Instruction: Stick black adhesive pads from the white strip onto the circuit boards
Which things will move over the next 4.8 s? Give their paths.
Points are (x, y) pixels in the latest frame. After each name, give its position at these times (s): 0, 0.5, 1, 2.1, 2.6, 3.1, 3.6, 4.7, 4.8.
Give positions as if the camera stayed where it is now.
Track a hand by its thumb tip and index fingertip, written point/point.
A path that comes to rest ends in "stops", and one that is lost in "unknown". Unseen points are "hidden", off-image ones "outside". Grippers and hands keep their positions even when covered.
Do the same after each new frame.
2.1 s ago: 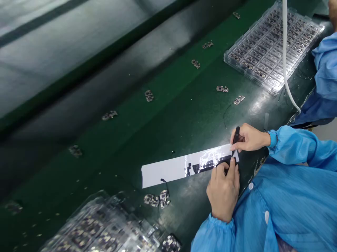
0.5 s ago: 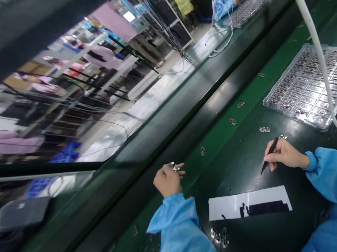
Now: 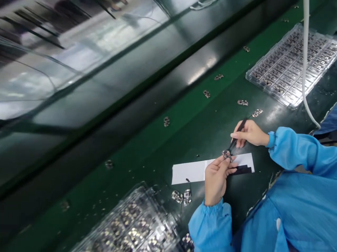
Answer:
black tweezers: (237, 134) (236, 140) (235, 140) (238, 133) (232, 125) (231, 139) (230, 143) (232, 149) (232, 150)
small circuit board: (227, 154) (230, 154) (230, 154) (225, 156) (183, 144) (219, 156) stops
left hand: (232, 158)/(230, 155) (235, 159)/(233, 155) (235, 159)/(233, 155) (230, 161)/(227, 157) (192, 150)/(193, 149) (222, 160)/(224, 156) (226, 162)/(226, 156) (226, 161)/(224, 160) (226, 160)/(224, 159)
right hand: (228, 138)/(234, 136) (226, 151)/(232, 143) (226, 153)/(232, 146) (229, 142)/(234, 138) (225, 130)/(231, 131) (221, 144)/(228, 142) (219, 153)/(227, 148) (224, 157)/(225, 157) (223, 158)/(225, 157)

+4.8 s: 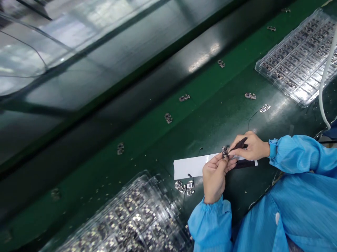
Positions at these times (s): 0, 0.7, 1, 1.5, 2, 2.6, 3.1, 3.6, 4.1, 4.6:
black tweezers: (237, 145) (239, 135) (242, 135) (242, 130) (260, 145) (258, 144) (258, 145) (259, 138) (252, 142) (252, 143)
small circuit board: (225, 152) (20, 178) (71, 181) (71, 181) (71, 181) hidden hidden hidden hidden hidden
small circuit board: (121, 148) (121, 148) (87, 165) (183, 167) hidden hidden (254, 177) (242, 169) (230, 160) (231, 161)
left hand: (231, 155)/(228, 154) (69, 172)/(61, 177) (92, 153)/(98, 156) (197, 168)/(190, 160) (253, 182)/(257, 178) (252, 182)/(256, 181) (255, 181)/(256, 186) unknown
right hand: (229, 153)/(230, 152) (231, 141)/(230, 142) (232, 142)/(231, 142) (234, 139)/(238, 133) (254, 159)/(256, 150) (253, 155)/(255, 152) (252, 156)/(254, 153) (253, 145)/(253, 143) (246, 150)/(246, 146) (246, 150)/(247, 145)

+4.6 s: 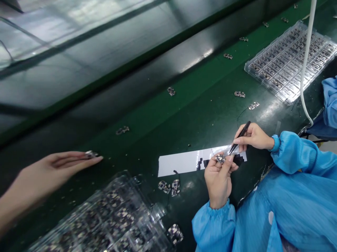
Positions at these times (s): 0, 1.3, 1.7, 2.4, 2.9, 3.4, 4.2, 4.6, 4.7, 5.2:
black tweezers: (240, 137) (237, 138) (237, 139) (241, 124) (238, 126) (240, 122) (250, 142) stops
small circuit board: (220, 159) (229, 154) (230, 155) (119, 127) hidden hidden (126, 145) stops
small circuit board: (171, 91) (171, 91) (171, 91) (171, 91) (125, 109) (120, 105) (250, 176) hidden hidden hidden
left hand: (231, 156)/(224, 153) (235, 157)/(233, 156) (230, 155)/(232, 156) (128, 130)/(129, 130) (135, 114)/(134, 117) (127, 106)/(133, 109) (243, 178)/(246, 175) stops
right hand: (233, 143)/(236, 140) (226, 144)/(232, 143) (228, 147)/(232, 144) (231, 128)/(235, 128) (230, 129)/(231, 131) (230, 127)/(234, 124) (243, 152)/(246, 147) stops

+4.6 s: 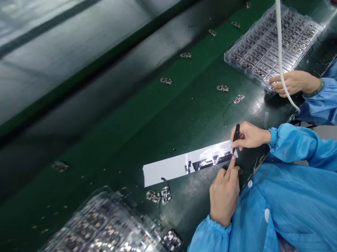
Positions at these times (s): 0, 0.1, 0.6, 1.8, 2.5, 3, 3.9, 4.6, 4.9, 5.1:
black tweezers: (236, 137) (236, 137) (237, 137) (234, 137) (234, 124) (219, 135) (217, 137) (217, 138) (217, 132) (225, 119)
small circuit board: hidden hidden hidden (240, 171) (211, 170) (210, 156) (213, 159) (214, 158) (211, 159) (188, 157)
left hand: (234, 174)/(239, 171) (234, 174)/(239, 172) (234, 174)/(238, 173) (235, 174)/(239, 171) (222, 167)/(223, 164) (219, 159)/(219, 156) (217, 158)/(220, 157) (215, 158)/(219, 158) (215, 159)/(220, 160) (188, 155)/(194, 155)
right hand: (229, 150)/(233, 143) (229, 150)/(233, 144) (230, 151)/(234, 144) (227, 151)/(231, 145) (226, 130)/(233, 128) (206, 147)/(216, 140) (205, 150)/(214, 142) (207, 153)/(214, 144) (207, 142)/(215, 137) (212, 126)/(219, 124)

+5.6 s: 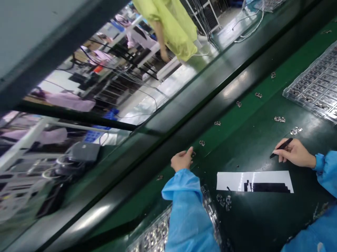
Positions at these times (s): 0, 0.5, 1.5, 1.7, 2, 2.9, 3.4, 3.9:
black tweezers: (281, 148) (281, 147) (306, 162) (294, 153) (269, 159) (303, 151) (302, 151) (309, 135)
white strip with black adhesive pads: (254, 182) (254, 182) (266, 181) (265, 178) stops
small circuit board: (193, 153) (193, 157) (192, 172) stops
small circuit board: (202, 143) (193, 147) (275, 201) (278, 202) (278, 194) (305, 189) (305, 187) (275, 175)
left hand: (195, 146)/(192, 150) (202, 140)/(202, 143) (272, 203)/(275, 198) (275, 203)/(278, 199) (277, 195)/(277, 195) (301, 192)/(302, 194) (298, 189)/(297, 193) (281, 178)/(280, 179)
right hand: (273, 152)/(276, 151) (274, 152)/(275, 151) (299, 171)/(297, 165) (285, 166)/(284, 157) (263, 171)/(266, 163) (297, 163)/(298, 155) (296, 163)/(298, 157) (302, 138)/(303, 137)

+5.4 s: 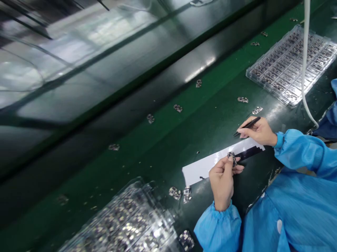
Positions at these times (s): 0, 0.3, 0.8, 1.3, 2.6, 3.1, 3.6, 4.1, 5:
black tweezers: (247, 126) (248, 124) (241, 129) (249, 125) (266, 131) (266, 131) (266, 131) (257, 131) (248, 138)
small circuit board: (232, 158) (152, 142) (110, 159) (38, 188) hidden hidden hidden hidden hidden
small circuit board: (114, 147) (114, 147) (115, 147) (117, 147) hidden hidden hidden (236, 152) (240, 155)
left hand: (234, 156)/(236, 157) (155, 138)/(157, 141) (91, 151)/(96, 153) (121, 148)/(125, 149) (260, 167)/(259, 169) (259, 168)/(259, 169) (260, 167)/(260, 170) (243, 156)/(239, 152) (241, 156)/(241, 155)
right hand: (239, 131)/(242, 129) (239, 128)/(242, 127) (241, 130)/(241, 131) (239, 128)/(240, 128) (260, 141)/(261, 137) (260, 141)/(262, 137) (259, 140)/(262, 137) (252, 131)/(252, 132) (239, 146)/(243, 142)

